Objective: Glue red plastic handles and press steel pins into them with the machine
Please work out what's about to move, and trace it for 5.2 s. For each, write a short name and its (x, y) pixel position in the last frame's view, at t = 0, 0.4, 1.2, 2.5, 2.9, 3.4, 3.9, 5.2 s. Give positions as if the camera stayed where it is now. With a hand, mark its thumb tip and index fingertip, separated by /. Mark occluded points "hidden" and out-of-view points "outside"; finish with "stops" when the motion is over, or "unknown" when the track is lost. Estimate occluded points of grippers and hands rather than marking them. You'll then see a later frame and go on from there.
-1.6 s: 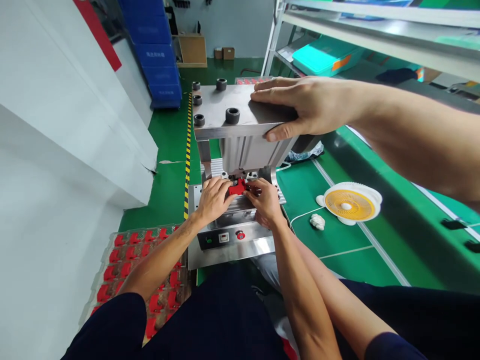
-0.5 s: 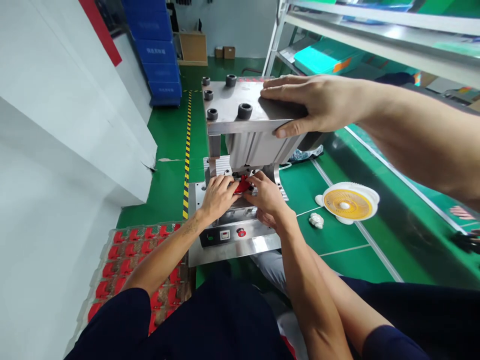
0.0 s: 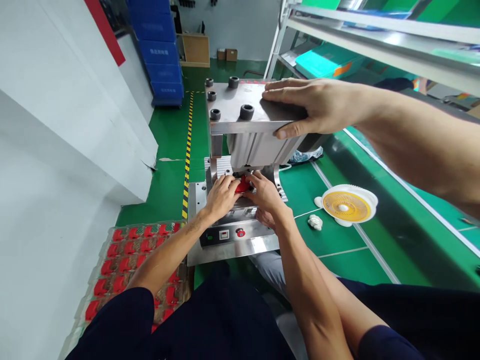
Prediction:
red plastic handle with steel pin: (243, 185) (243, 186) (244, 186) (242, 185) (243, 184) (243, 184) (244, 186) (249, 201)
left hand: (239, 191)/(240, 183) (239, 192)/(240, 185) (241, 190)/(243, 184) (237, 190)/(239, 181) (238, 190)/(240, 181) (237, 191)/(240, 181) (238, 191)/(239, 182) (235, 196)/(240, 199)
right hand: (242, 192)/(242, 184) (243, 192)/(243, 184) (246, 190)/(243, 180) (250, 187)/(248, 184) (250, 187)/(244, 179) (245, 191)/(243, 180) (246, 191)/(243, 183) (254, 203)/(249, 203)

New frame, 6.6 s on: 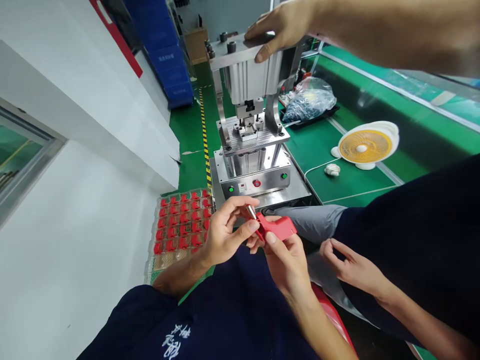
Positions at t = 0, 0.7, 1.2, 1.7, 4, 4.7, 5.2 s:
red plastic handle with steel pin: (275, 228) (268, 234) (271, 232) (284, 214) hidden hidden hidden
left hand: (259, 221)/(256, 202) (268, 219)/(275, 208) (273, 220)/(286, 207) (282, 211)/(287, 205) outside outside unknown
right hand: (267, 230)/(258, 225) (274, 236)/(275, 234) unknown

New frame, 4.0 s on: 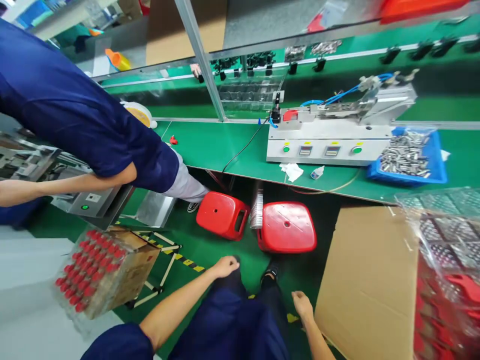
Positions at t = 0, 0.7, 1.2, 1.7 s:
clear plastic tray: (257, 206) (250, 201) (242, 196) (236, 192)
red plastic stool: (221, 215) (221, 215) (221, 215) (222, 226)
left hand: (241, 266)/(237, 265) (246, 205)/(247, 200) unknown

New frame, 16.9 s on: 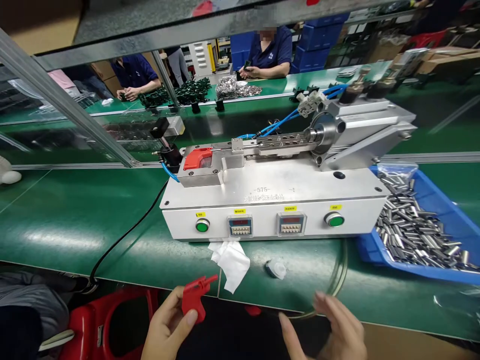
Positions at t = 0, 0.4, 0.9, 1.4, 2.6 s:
red plastic handle: (195, 296) (205, 302) (212, 304) (211, 305) (212, 308)
small white glue bottle: (276, 268) (276, 268) (295, 302) (275, 321) (276, 322)
left hand: (195, 305)/(196, 292) (206, 304)/(209, 293) (211, 309)/(216, 296) (208, 315)/(213, 303) (209, 317)/(213, 302)
right hand: (287, 307)/(318, 291) (273, 277)/(280, 260) (291, 302)/(284, 294) (259, 314)/(265, 317) (259, 311)/(264, 317)

